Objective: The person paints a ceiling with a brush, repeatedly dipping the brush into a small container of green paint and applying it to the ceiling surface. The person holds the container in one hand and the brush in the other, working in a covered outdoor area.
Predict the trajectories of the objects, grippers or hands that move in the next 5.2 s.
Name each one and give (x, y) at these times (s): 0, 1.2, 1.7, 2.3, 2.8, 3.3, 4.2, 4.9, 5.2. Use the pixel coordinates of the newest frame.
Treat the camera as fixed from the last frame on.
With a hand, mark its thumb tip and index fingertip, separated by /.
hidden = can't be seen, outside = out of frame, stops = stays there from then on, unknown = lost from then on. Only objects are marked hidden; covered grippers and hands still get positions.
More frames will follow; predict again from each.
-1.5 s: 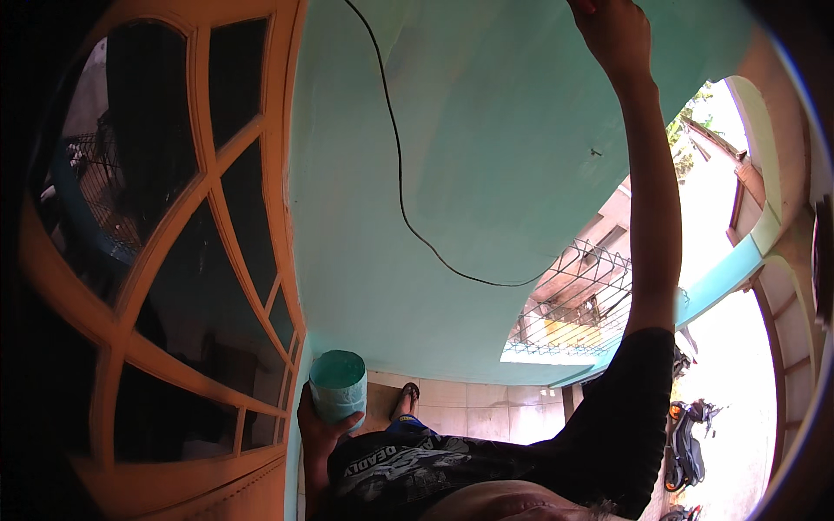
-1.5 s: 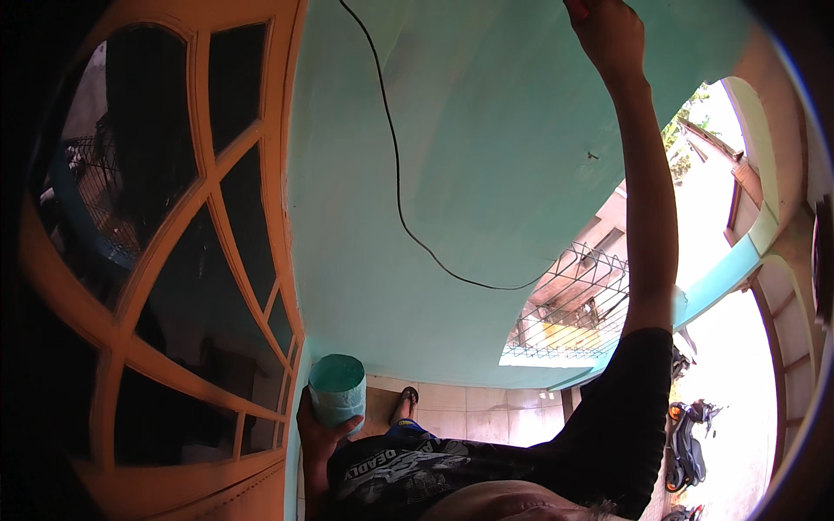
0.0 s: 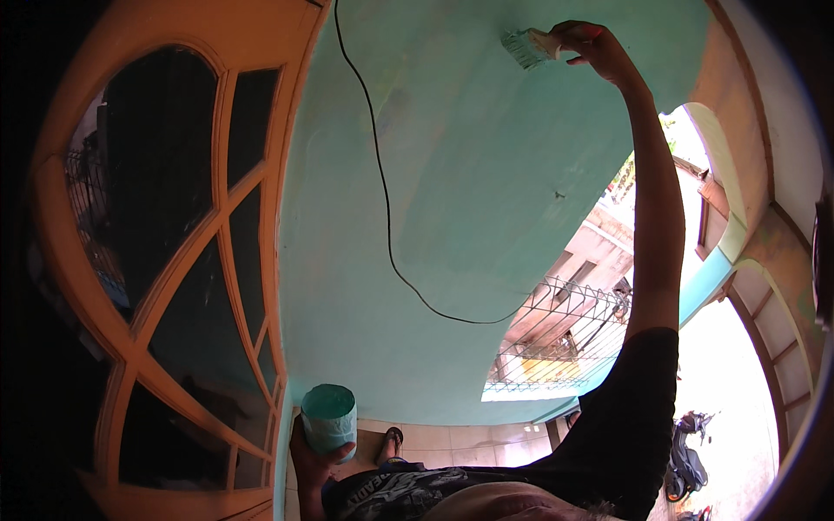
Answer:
paintbrush with red-tipped handle: (540, 46) (554, 60) (522, 105) (490, 120) (561, 15) (478, 85) (437, 198) (453, 123) (414, 203)
right hand: (562, 38)/(551, 32) (553, 83)/(549, 75) (536, 97)/(528, 91) (493, 154)/(488, 147) (556, 1)/outside (490, 100)/(485, 95) (446, 198)/(443, 193) (449, 163)/(450, 160) (428, 224)/(422, 218)

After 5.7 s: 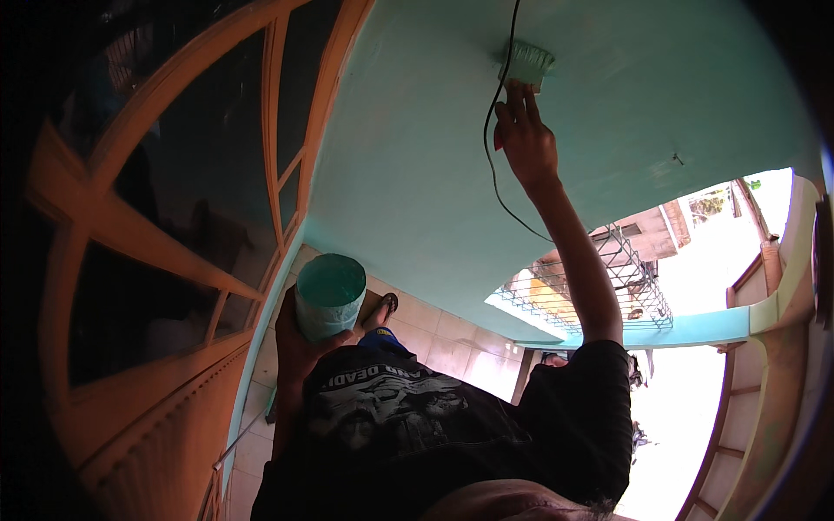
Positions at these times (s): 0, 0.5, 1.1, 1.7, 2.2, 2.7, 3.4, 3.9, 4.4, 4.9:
small green paint container: (330, 294) (329, 292) (328, 293) (327, 296) (332, 292) (332, 291) (330, 295) (336, 292) (336, 288) (346, 283)
paintbrush with red-tipped handle: (523, 78) (522, 87) (502, 93) (504, 107) (491, 101) (607, 19) (478, 137) (731, 53) (579, 81) hidden
left hand: (352, 335)/(312, 285) (349, 336)/(308, 279) (351, 335)/(309, 283) (350, 338)/(308, 285) (353, 334)/(312, 280) (352, 334)/(312, 281) (350, 338)/(308, 283) (355, 334)/(319, 279) (353, 330)/(318, 274) (363, 324)/(331, 268)
right hand: (511, 116)/(507, 110) (535, 81)/(531, 77) (497, 129)/(487, 120) (517, 107)/(513, 99) (505, 98)/(501, 92) (599, 49)/(593, 31) (491, 152)/(486, 143) (716, 30)/(711, 16) (585, 113)/(580, 99) unknown

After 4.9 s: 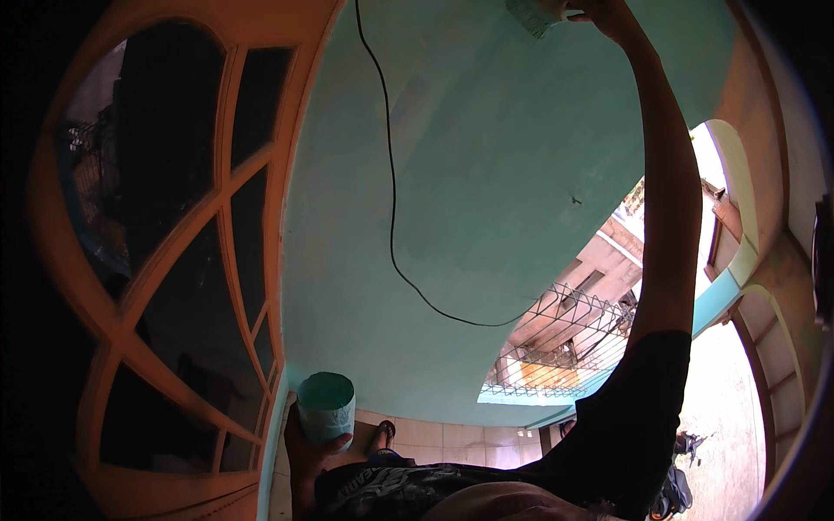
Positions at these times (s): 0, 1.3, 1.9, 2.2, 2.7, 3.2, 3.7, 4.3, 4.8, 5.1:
small green paint container: (326, 406) (316, 413) (324, 418) (319, 421) (330, 417) (340, 421) (344, 429) (350, 442) (342, 442) (341, 440)
paintbrush with red-tipped handle: (545, 12) (566, 77) (487, 238) (477, 302) (446, 337) (451, 344) (410, 391) (384, 417) (373, 419) (364, 420)
left hand: (350, 437)/(310, 397) (340, 442)/(303, 405) (346, 446)/(311, 408) (343, 449)/(306, 410) (351, 444)/(310, 403) (358, 449)/(317, 406) (362, 462)/(323, 414) (360, 469)/(335, 420) stops
right hand: outside (564, 108)/(560, 100) (494, 260)/(491, 254) (504, 325)/(497, 317) (473, 349)/(459, 344) (473, 352)/(464, 341) (452, 382)/(444, 368) (389, 423)/(379, 412) (367, 433)/(358, 419) (358, 428)/(349, 416)

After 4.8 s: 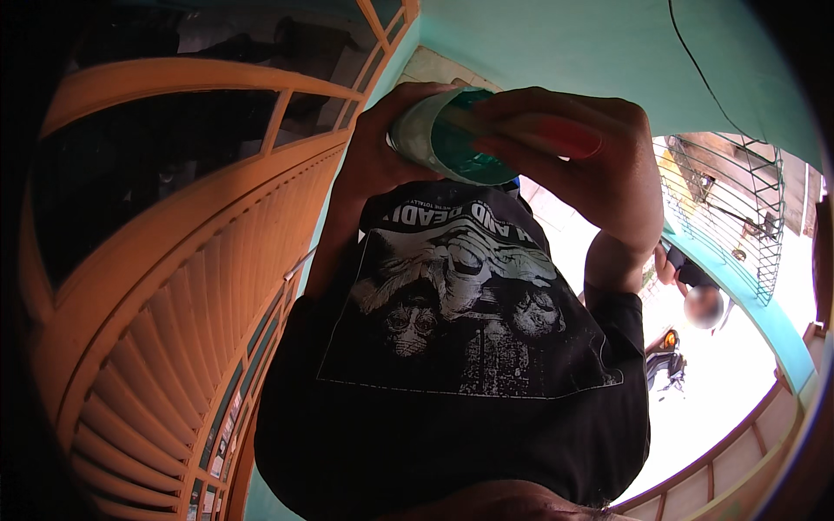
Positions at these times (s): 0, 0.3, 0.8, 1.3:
small green paint container: (450, 135) (450, 132) (463, 120) (459, 105)
paintbrush with red-tipped handle: (521, 130) (504, 123) (559, 118) (584, 100)
left hand: (452, 182)/(450, 93) (456, 181)/(455, 89) (458, 174)/(450, 79) (461, 172)/(436, 72)
right hand: (499, 148)/(494, 117) (486, 133)/(480, 105) (557, 134)/(553, 103) (651, 125)/(660, 91)

